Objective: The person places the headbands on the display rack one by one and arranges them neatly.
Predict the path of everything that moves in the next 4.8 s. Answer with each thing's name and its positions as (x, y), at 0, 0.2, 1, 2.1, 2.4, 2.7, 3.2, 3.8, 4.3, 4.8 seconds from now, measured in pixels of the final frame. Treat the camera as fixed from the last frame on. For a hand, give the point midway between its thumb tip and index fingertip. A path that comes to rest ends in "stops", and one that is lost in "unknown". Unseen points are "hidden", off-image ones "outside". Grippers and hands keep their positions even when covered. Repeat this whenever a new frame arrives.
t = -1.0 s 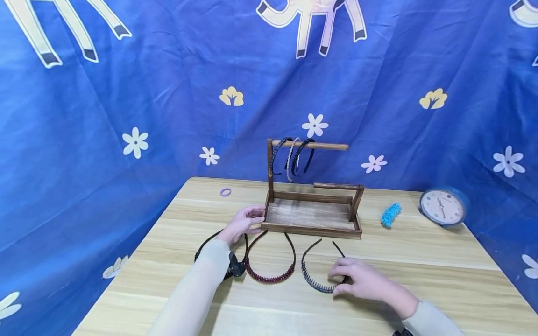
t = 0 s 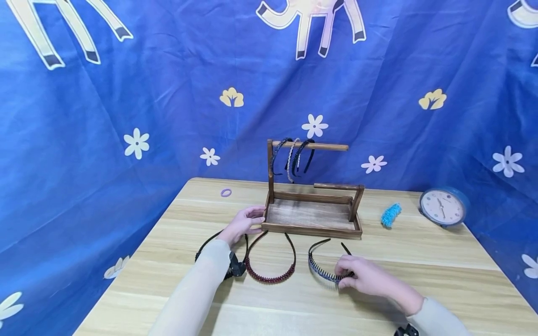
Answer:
blue beaded headband: (325, 274) (326, 266) (339, 231) (393, 177) (391, 164) (381, 153) (364, 143) (334, 145) (322, 146) (317, 145)
right hand: (324, 284) (325, 278) (339, 248) (386, 194) (383, 180) (372, 166) (351, 153) (321, 152) (310, 154) (305, 153)

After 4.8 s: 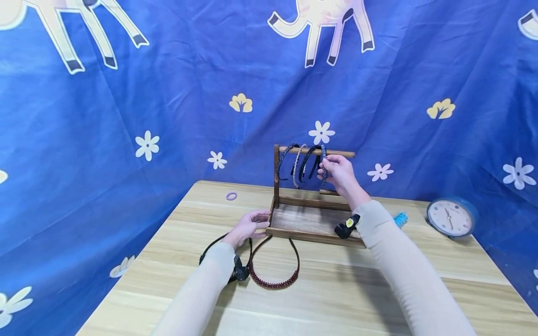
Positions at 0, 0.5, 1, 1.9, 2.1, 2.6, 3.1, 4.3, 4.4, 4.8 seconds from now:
dark red beaded headband: (275, 286) (275, 286) (275, 286) (275, 286) (275, 286) (275, 286) (275, 286) (285, 284) (288, 281) (304, 267)
right hand: (311, 159) (310, 159) (310, 159) (317, 184) (315, 198) (298, 243) (274, 274) (290, 291) (292, 290) (307, 278)

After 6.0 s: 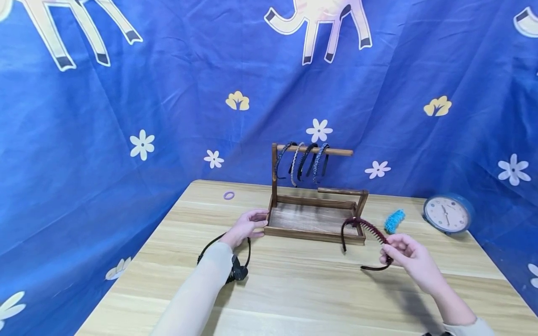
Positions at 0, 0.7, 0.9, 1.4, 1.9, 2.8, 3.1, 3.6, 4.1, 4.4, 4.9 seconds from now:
dark red beaded headband: (372, 229) (420, 201) (420, 188) (400, 159) (373, 147) (337, 150) (336, 151) (336, 152) (334, 156) stops
right hand: (373, 247) (412, 225) (408, 212) (387, 176) (358, 161) (320, 161) (318, 162) (317, 162) (326, 162) (332, 168) (324, 183)

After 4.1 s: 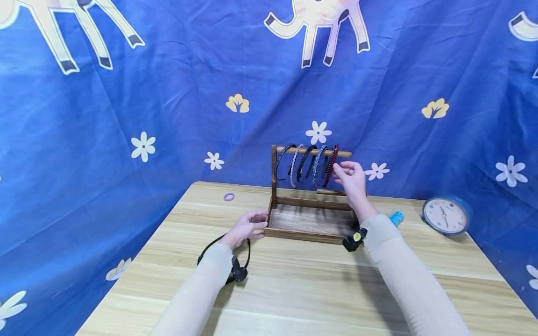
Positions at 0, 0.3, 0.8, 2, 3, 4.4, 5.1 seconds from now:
black toothed headband: (229, 281) (229, 281) (229, 281) (229, 281) (216, 281) (248, 254) (288, 234)
left hand: (253, 219) (253, 219) (253, 219) (232, 217) (192, 222) (211, 220) (242, 219)
right hand: (325, 164) (331, 169) (323, 184) (257, 240) (220, 276) (255, 263) (288, 255)

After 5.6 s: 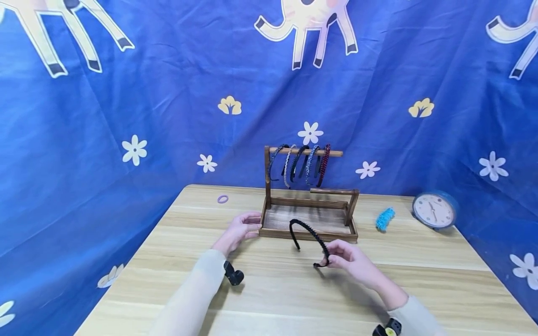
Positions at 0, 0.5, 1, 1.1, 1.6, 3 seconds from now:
black toothed headband: (313, 232) (367, 209) (392, 178) (393, 171) (369, 148) (337, 154)
right hand: (313, 256) (363, 237) (385, 209) (385, 201) (357, 175) (324, 172)

